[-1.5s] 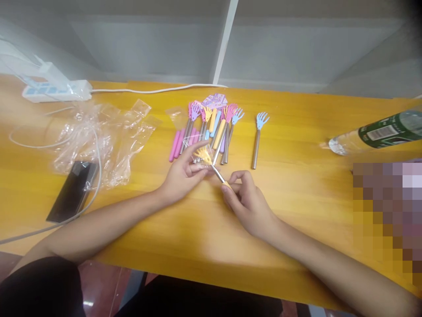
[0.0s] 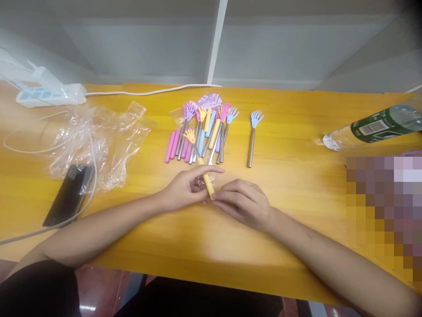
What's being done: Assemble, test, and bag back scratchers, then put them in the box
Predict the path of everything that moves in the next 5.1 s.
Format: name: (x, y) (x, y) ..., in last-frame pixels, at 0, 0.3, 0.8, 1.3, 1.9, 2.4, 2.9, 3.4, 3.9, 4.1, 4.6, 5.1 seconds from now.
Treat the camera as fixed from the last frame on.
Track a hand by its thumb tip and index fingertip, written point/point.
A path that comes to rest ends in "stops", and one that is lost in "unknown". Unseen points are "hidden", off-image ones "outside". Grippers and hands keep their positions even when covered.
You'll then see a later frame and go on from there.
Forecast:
yellow back scratcher: (201, 164) (201, 164) (202, 160) (201, 155) (204, 153) (207, 156) stops
clear plastic sleeve bag: (198, 157) (199, 157) (201, 159) (201, 155) (203, 152) (206, 153) (205, 154) (207, 154) stops
left hand: (215, 195)/(223, 173) (216, 200)/(226, 175) (218, 207)/(230, 176) (218, 198)/(221, 179) (216, 201)/(218, 175) (215, 191)/(209, 190) (214, 186)/(207, 190) (210, 186)/(204, 190) (211, 187)/(205, 191) (211, 188)/(204, 190) (211, 189)/(200, 191) (211, 189)/(211, 183)
right hand: (216, 202)/(213, 196) (213, 200)/(214, 188) (213, 191)/(220, 191) (224, 197)/(217, 187) (222, 191)/(222, 190) (221, 187)/(222, 184) (220, 183)/(223, 184) (225, 179)/(224, 184) (221, 187)/(222, 189) (221, 185)/(224, 189) (219, 185)/(224, 187) (219, 192)/(225, 177)

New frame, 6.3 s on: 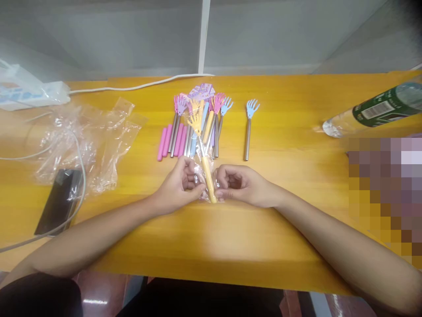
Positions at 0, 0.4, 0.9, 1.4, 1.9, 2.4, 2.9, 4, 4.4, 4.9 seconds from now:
yellow back scratcher: (204, 159) (197, 186) (195, 191) (193, 193) (181, 215) (186, 222) (184, 231) (183, 238) (183, 233) (184, 232)
clear plastic sleeve bag: (203, 154) (197, 180) (196, 184) (195, 187) (185, 207) (189, 215) (187, 223) (188, 230) (187, 226) (187, 224)
small purple label card: hidden hidden hidden (198, 91) (249, 157) (238, 161) (233, 176) (233, 180) (240, 171) (243, 161)
left hand: (209, 187)/(192, 174) (200, 165)/(182, 152) (202, 173)/(189, 141) (205, 177)/(198, 148) (199, 169)/(198, 171) (202, 174)/(201, 171) (203, 175)/(203, 182) (204, 183)/(201, 193) (203, 182)/(206, 175) (201, 178)/(213, 162)
right hand: (216, 197)/(229, 189) (213, 208)/(226, 205) (203, 92)/(197, 89) (200, 97)/(196, 92) (244, 150)/(248, 153) (221, 165)/(221, 157) (213, 177)/(213, 174) (218, 176)/(218, 178) (219, 172)/(220, 173) (239, 154)/(231, 155)

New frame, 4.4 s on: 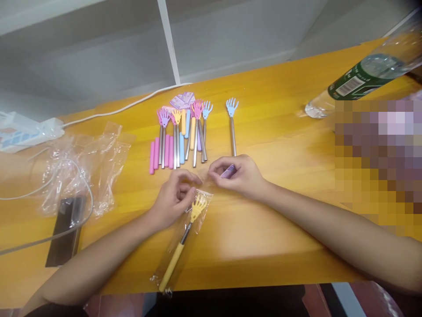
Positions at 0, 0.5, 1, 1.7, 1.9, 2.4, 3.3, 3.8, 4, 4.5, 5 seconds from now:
yellow back scratcher: (181, 244) (181, 243) (178, 238) stops
clear plastic sleeve bag: (185, 236) (184, 234) (180, 231) stops
small purple label card: (228, 172) (227, 163) (221, 157) (213, 163) (214, 163) (212, 168) (201, 162) (203, 163) (202, 164) (201, 168) (202, 171)
left hand: (196, 189)/(197, 182) (192, 186)/(200, 168) (192, 184)/(193, 161) (194, 187)/(196, 164) (193, 189)/(195, 164) (183, 182)/(192, 163) (185, 182)/(193, 164) (183, 183)/(194, 164) (184, 183)/(194, 163) (185, 185)/(194, 163) (187, 190)/(196, 165)
right hand: (208, 177)/(210, 177) (220, 158)/(216, 159) (223, 150)/(227, 151) (213, 162)/(217, 157) (215, 161)/(220, 160) (220, 165)/(212, 168) (212, 170)/(199, 164) (214, 169)/(203, 164) (215, 169)/(202, 165) (213, 170)/(206, 164) (213, 171)/(203, 166)

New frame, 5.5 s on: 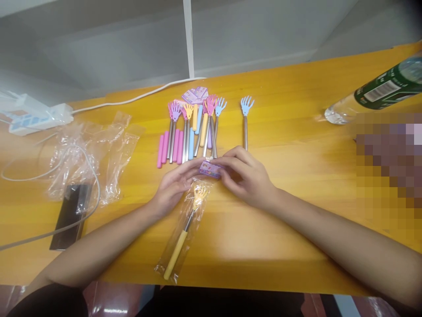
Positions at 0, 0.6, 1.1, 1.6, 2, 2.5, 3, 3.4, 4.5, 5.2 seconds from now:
yellow back scratcher: (184, 231) (176, 247) (175, 247) (180, 237) (180, 237) (180, 236) (181, 235) (181, 234) (201, 228) (196, 223)
clear plastic sleeve bag: (186, 225) (181, 237) (180, 237) (184, 229) (184, 229) (183, 229) (184, 227) (184, 226) (203, 220) (198, 216)
small purple label card: (211, 169) (206, 184) (203, 184) (209, 174) (208, 175) (207, 176) (205, 174) (203, 176) (214, 165) (213, 165)
left hand: (194, 184)/(204, 160) (204, 181)/(203, 163) (200, 174)/(194, 169) (209, 186)/(204, 162) (205, 183)/(204, 154) (206, 190)/(215, 168) (202, 189)/(212, 164) (198, 188)/(206, 159) (212, 191)/(214, 176) (208, 190)/(203, 153)
right hand: (222, 171)/(211, 163) (211, 183)/(206, 177) (214, 178)/(213, 170) (223, 167)/(215, 168) (223, 170)/(215, 170) (219, 172)/(215, 171) (220, 175)/(212, 170) (219, 178)/(210, 172) (228, 160)/(226, 151) (226, 167)/(221, 167)

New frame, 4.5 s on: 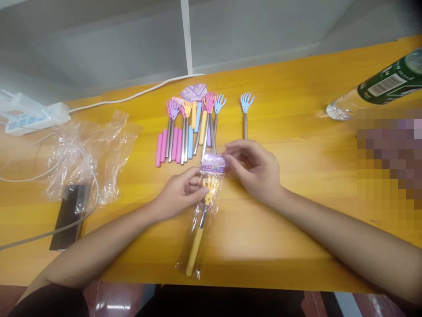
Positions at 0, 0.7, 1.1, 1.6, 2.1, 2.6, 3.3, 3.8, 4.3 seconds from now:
yellow back scratcher: (200, 227) (195, 223) (191, 227) (188, 226) (190, 227) (190, 231) (189, 229) stops
clear plastic sleeve bag: (202, 219) (197, 216) (193, 220) (191, 220) (193, 220) (193, 225) (191, 223) stops
small purple label card: (213, 164) (212, 163) (210, 171) (212, 171) (212, 168) (213, 176) (212, 171) (211, 170) (209, 166)
left hand: (211, 190)/(214, 174) (207, 189)/(202, 152) (205, 190)/(214, 164) (204, 191)/(213, 162) (204, 192)/(207, 159) (203, 193)/(218, 168) (202, 190)/(208, 161) (202, 189)/(206, 160) (202, 187)/(202, 156)
right hand: (227, 158)/(225, 149) (225, 165)/(220, 165) (223, 173)/(218, 173) (222, 177)/(222, 175) (218, 174)/(218, 156) (215, 170)/(217, 172) (213, 169)/(212, 164) (216, 167)/(210, 167) (212, 169)/(216, 172)

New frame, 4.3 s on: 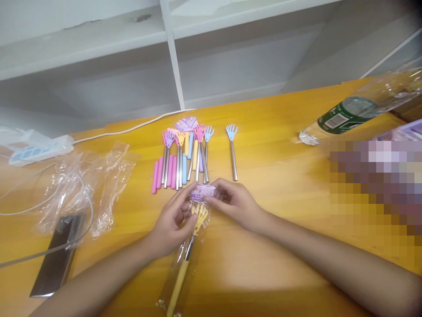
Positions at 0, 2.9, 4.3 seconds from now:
left hand: (197, 215)/(196, 183) (206, 232)/(213, 238) (205, 236)/(214, 244)

